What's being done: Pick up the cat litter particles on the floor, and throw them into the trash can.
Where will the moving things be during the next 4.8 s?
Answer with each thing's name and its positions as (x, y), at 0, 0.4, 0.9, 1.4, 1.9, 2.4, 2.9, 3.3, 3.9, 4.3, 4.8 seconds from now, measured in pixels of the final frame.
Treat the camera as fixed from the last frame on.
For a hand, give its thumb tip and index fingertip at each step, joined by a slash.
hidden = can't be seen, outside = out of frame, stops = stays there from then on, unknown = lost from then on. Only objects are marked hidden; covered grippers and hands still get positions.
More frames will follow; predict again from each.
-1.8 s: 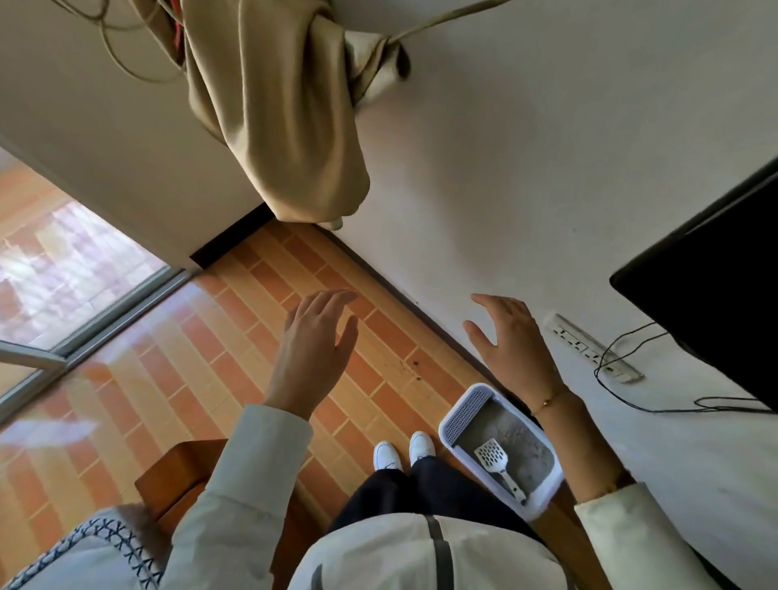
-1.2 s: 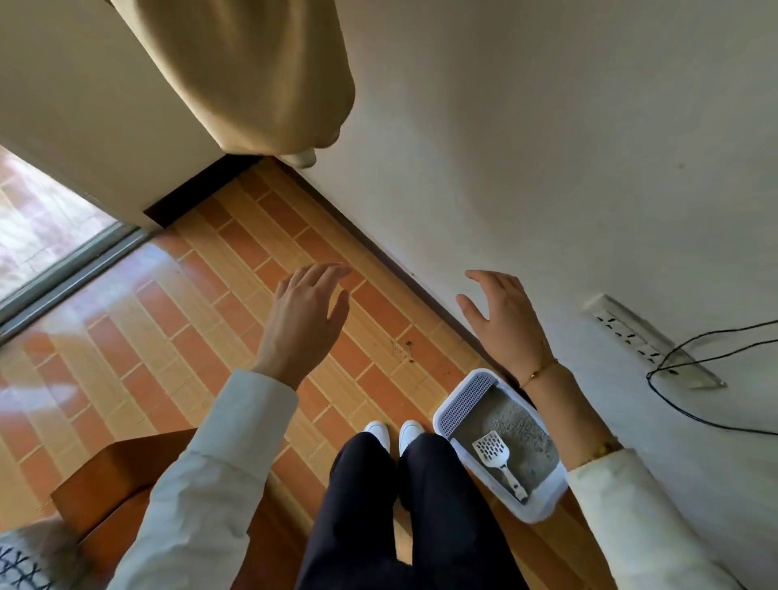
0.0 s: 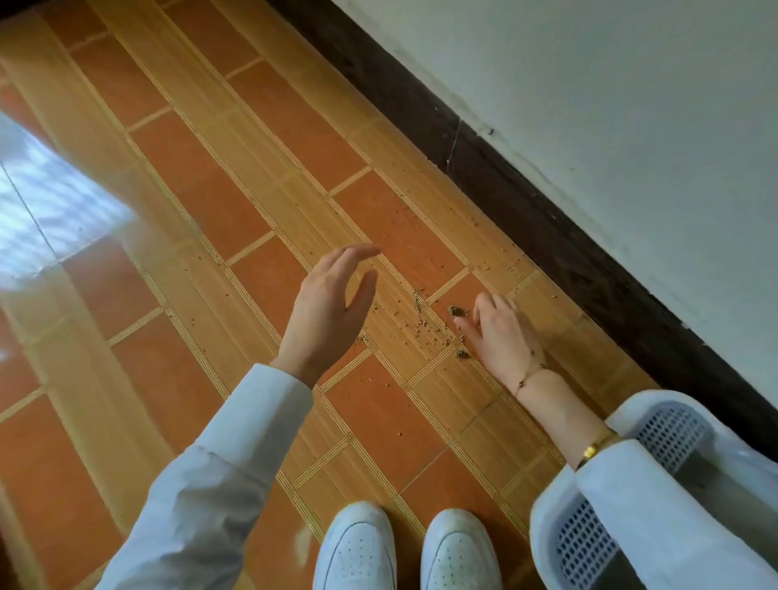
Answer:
bunch of fine cat litter granules: (422, 321) (422, 321) (422, 321) (422, 321) (422, 321) (422, 321) (422, 321) (422, 321) (422, 321) (402, 327) (377, 335)
left hand: (372, 271)/(378, 249) (353, 294)/(384, 283) (364, 315)/(390, 301) (358, 322)/(382, 303) (342, 316)/(366, 296) (358, 320)/(385, 302) (360, 322)/(385, 304) (364, 325)/(391, 310) (359, 324)/(384, 307) (353, 325)/(379, 308) (364, 326)/(391, 310)
right hand: (453, 318)/(477, 321) (453, 332)/(470, 321) (455, 328)/(457, 328) (419, 305)/(434, 309) (421, 311)/(421, 312) (395, 304)/(400, 311) (459, 320)/(469, 326) (394, 332)/(406, 339) (410, 329)/(445, 330) (436, 326)/(435, 328) (399, 314)/(414, 323)

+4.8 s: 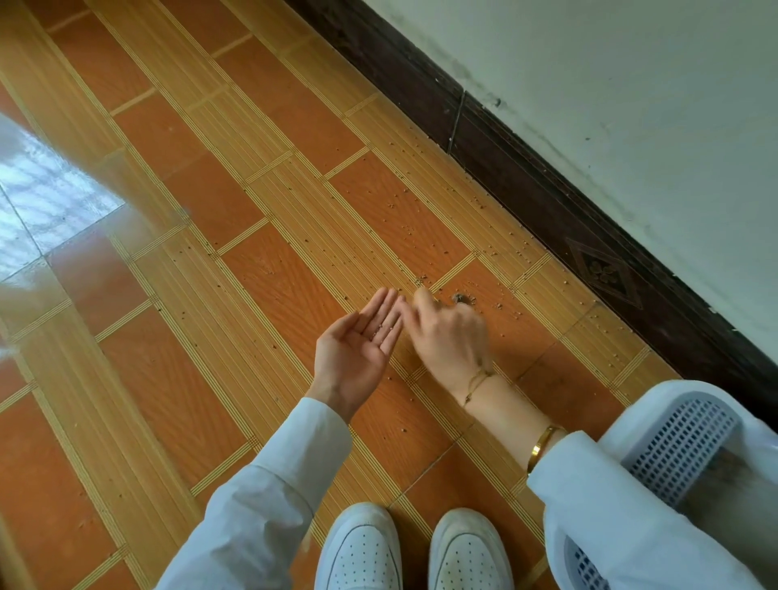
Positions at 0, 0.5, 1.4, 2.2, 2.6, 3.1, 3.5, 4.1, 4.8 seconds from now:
large gray cat litter clump: (462, 299) (459, 294) (452, 267) stops
bunch of fine cat litter granules: (378, 325) (378, 316) (376, 322) (374, 318) (373, 316) (377, 319) (365, 315) (368, 313) (352, 318)
left hand: (363, 315)/(392, 298) (366, 312)/(393, 295) (363, 313)/(392, 295) (362, 316)/(392, 300) (361, 311)/(390, 293) (365, 314)/(394, 299) (357, 312)/(384, 294) (358, 311)/(386, 294) (347, 312)/(374, 294)
right hand: (401, 302)/(417, 311) (453, 296)/(476, 300) (416, 286)/(429, 296) (370, 316)/(381, 311) (459, 294)/(480, 303) (396, 306)/(407, 315) (419, 296)/(440, 292) (376, 311)/(392, 304) (431, 297)/(433, 294)

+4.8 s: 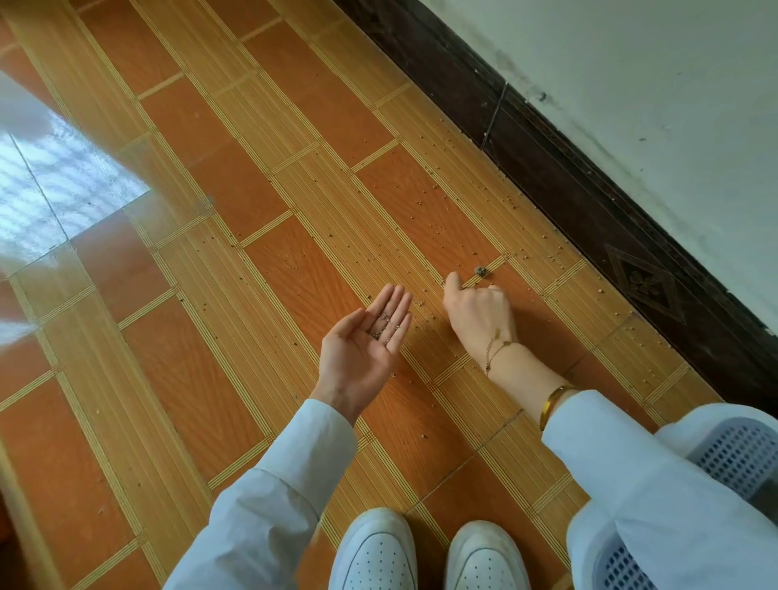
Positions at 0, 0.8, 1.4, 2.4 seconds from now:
large gray cat litter clump: (481, 271) (481, 271) (481, 271) (391, 347)
bunch of fine cat litter granules: (382, 324) (382, 323) (389, 323) (409, 326)
left hand: (371, 313)/(400, 296) (371, 312)/(398, 296) (380, 315)/(408, 299) (402, 316)/(432, 297)
right hand: (457, 300)/(460, 298) (459, 273)/(448, 260) (477, 261)/(498, 249) (479, 342)/(494, 328)

